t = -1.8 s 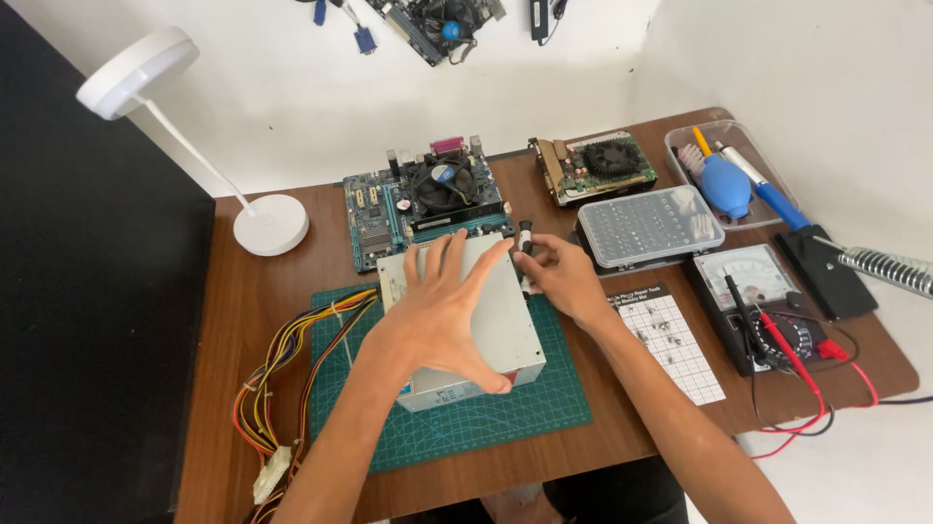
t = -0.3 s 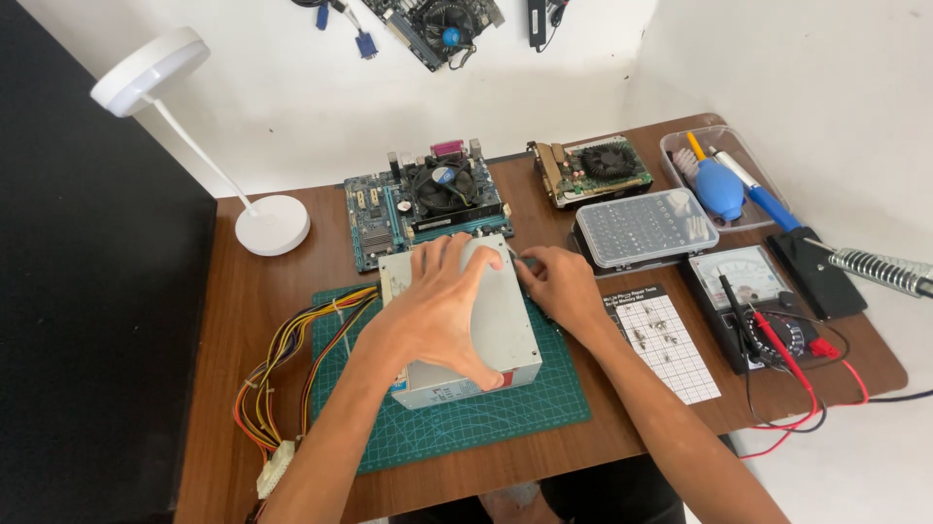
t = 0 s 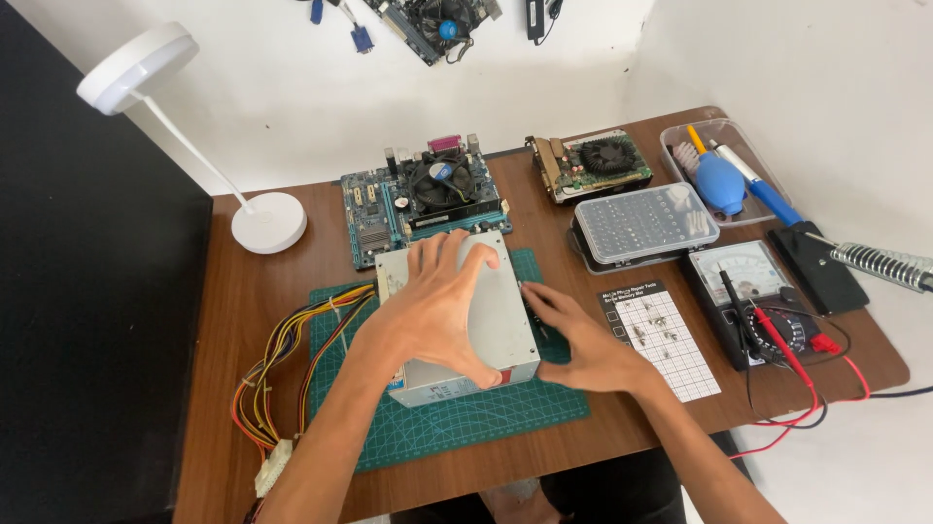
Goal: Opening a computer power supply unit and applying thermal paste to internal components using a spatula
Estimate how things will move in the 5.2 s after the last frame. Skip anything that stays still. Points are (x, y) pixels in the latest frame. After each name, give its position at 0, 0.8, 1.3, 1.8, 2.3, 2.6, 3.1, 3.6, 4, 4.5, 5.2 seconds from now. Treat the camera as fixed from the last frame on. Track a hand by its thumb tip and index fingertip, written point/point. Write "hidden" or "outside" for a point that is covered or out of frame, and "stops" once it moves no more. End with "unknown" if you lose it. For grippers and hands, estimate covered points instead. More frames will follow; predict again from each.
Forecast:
grey metal power supply cover: (461, 317) (459, 313) (458, 311) (458, 308) (457, 305) (453, 307) (453, 307) (454, 304) (458, 306) (470, 291) (480, 282)
power supply base with circuit board and cables: hidden hidden hidden hidden hidden hidden hidden hidden (419, 386) (418, 367) (429, 324)
left hand: (496, 390)/(494, 277) (496, 386)/(488, 278) (494, 384)/(483, 280) (488, 384)/(476, 275) (492, 383)/(484, 275) (508, 383)/(497, 248) (335, 316)/(351, 298) (338, 327)/(392, 287) (462, 400)/(401, 289) (457, 380)/(404, 284) (457, 376)/(394, 284)
right hand: (541, 373)/(521, 292) (519, 391)/(504, 317) (517, 391)/(507, 318) (516, 386)/(504, 340) (525, 390)/(512, 313) (552, 359)/(522, 271) (417, 400)/(358, 261) (440, 392)/(395, 325) (452, 394)/(397, 324) (448, 367)/(401, 296) (457, 354)/(417, 272)

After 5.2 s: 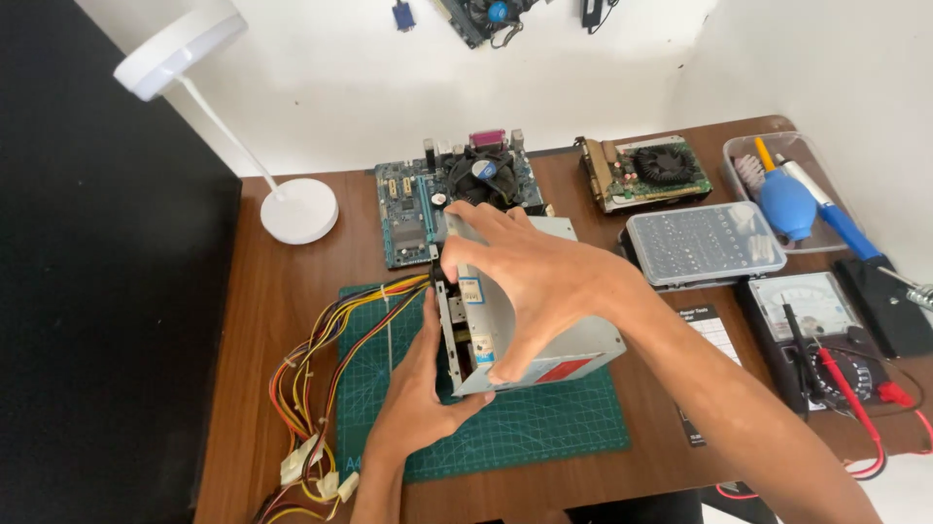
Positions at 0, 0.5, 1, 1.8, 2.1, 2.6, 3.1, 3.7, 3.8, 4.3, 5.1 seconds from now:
grey metal power supply cover: (531, 301) (532, 301) (541, 282) (606, 249) (633, 244) (651, 248) (646, 251) (598, 282) (597, 290) (598, 295) (621, 241)
power supply base with circuit board and cables: (464, 335) (469, 333) (496, 324) (512, 321) (512, 321) (511, 322) (505, 322) (457, 331) (459, 331) (450, 335) (450, 337)
left hand: (491, 392)/(430, 289) (487, 389)/(460, 316) (483, 389)/(463, 324) (485, 390)/(465, 321) (486, 391)/(465, 322) (486, 389)/(465, 321) (464, 359)/(452, 315) (397, 366)/(394, 322) (397, 365)/(396, 323) (382, 370)/(386, 324) (375, 371)/(385, 329)
right hand: (501, 379)/(463, 286) (509, 385)/(470, 289) (546, 367)/(509, 258) (632, 241)/(632, 199) (703, 242)/(696, 159) (740, 248)/(698, 145) (716, 261)/(688, 156) (649, 282)/(646, 198) (644, 289)/(644, 210) (647, 288)/(652, 212) (675, 246)/(677, 176)

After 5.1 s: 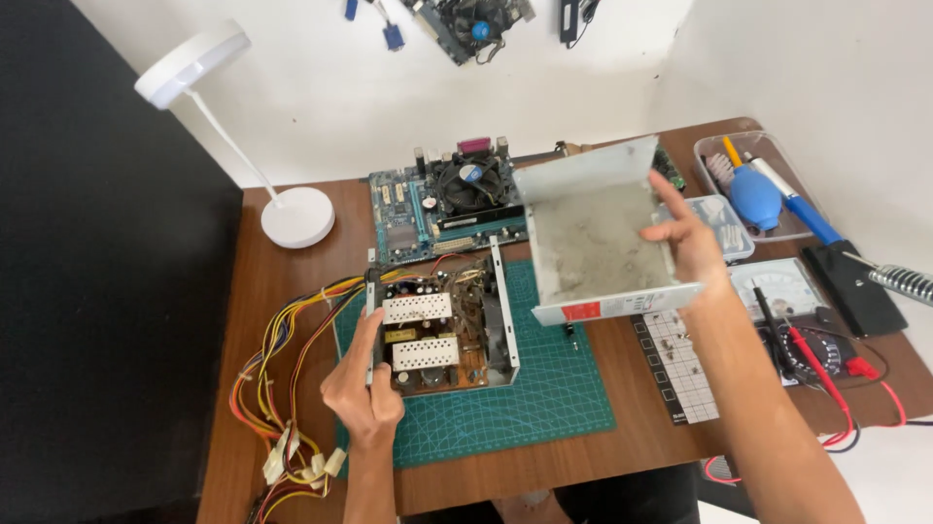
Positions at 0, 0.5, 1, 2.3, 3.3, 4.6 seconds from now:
grey metal power supply cover: (602, 237) (582, 243) (583, 250) (541, 274) (549, 267) (581, 263)
left hand: (372, 358)/(381, 320) (375, 363)/(380, 322) (375, 364)/(379, 322) (374, 374)/(378, 332) (370, 365)/(374, 331) (549, 341)/(583, 344)
right hand: (649, 238)/(650, 175) (630, 235)/(622, 169) (626, 235)/(604, 160) (562, 233)/(521, 171) (584, 234)/(566, 263) (576, 249)/(565, 234)

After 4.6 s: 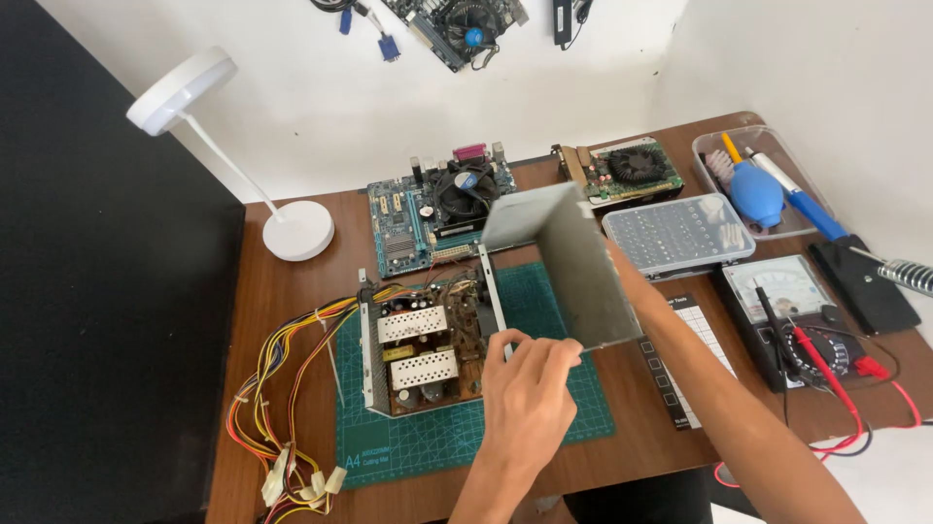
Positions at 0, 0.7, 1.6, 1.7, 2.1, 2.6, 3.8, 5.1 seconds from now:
left hand: (543, 350)/(575, 353) (547, 344)/(561, 340) (461, 372)/(455, 342) (456, 372)/(454, 352) (429, 306)/(414, 315) (445, 303)/(439, 310) (413, 273)/(408, 282) (429, 272)/(426, 275)
right hand: (572, 254)/(561, 239) (596, 247)/(581, 204) (563, 258)/(552, 235) (559, 256)/(549, 237) (559, 252)/(553, 225) (564, 270)/(558, 219) (584, 285)/(576, 253) (595, 289)/(586, 265)

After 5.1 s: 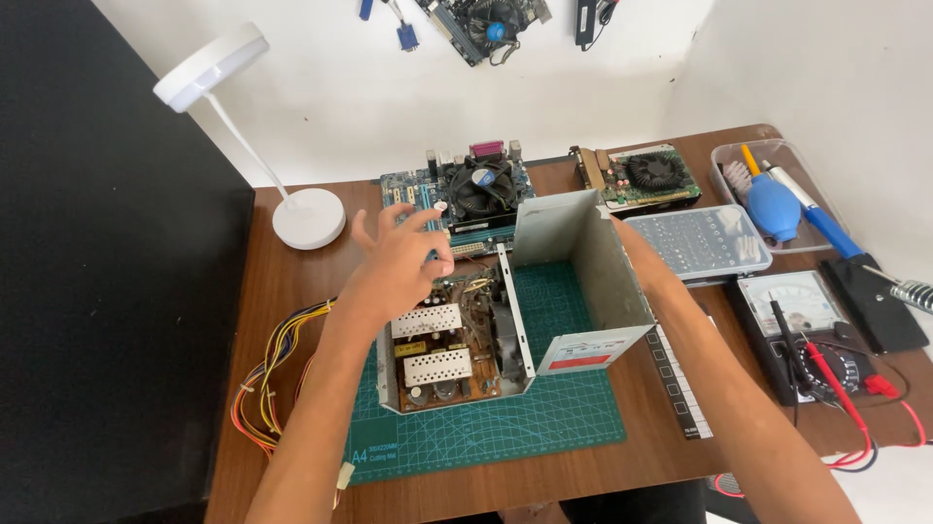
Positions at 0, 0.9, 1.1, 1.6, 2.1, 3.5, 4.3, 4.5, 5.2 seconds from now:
black and silver screwdriver: hidden hidden hidden hidden hidden hidden (554, 201) (512, 257) (664, 248)
left hand: (449, 270)/(446, 273) (488, 301)/(473, 292) (483, 306)/(478, 300) (485, 288)/(474, 294) (486, 334)/(474, 317) (499, 350)/(477, 349) (480, 327)/(464, 349) (491, 340)/(472, 355) (487, 356)/(474, 380)
right hand: (607, 295)/(598, 270) (601, 287)/(592, 269) (606, 289)/(598, 273) (610, 290)/(602, 276) (612, 292)/(604, 281) (620, 253)/(613, 239) (567, 207)/(552, 125) (509, 255)/(494, 211) (664, 209)/(669, 178)

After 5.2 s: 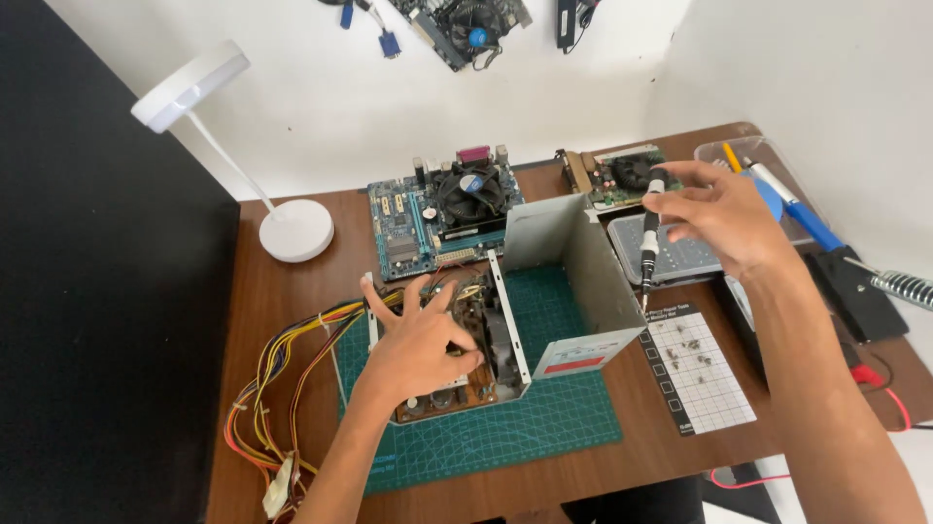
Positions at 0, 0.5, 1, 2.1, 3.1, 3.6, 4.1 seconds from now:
black and silver screwdriver: (650, 240) (622, 259) (616, 371) stops
left hand: (480, 355)/(468, 379) (484, 352)/(475, 350) (490, 354)/(482, 354) (464, 313)/(453, 304) (446, 344)/(439, 322) (426, 290)/(427, 296) (433, 350)/(428, 320)
right hand: (649, 201)/(654, 171) (621, 264)/(596, 231) (616, 297)/(604, 291) (615, 296)/(610, 297) (613, 297)/(608, 299) (608, 299)/(606, 299) (608, 306)/(610, 306)

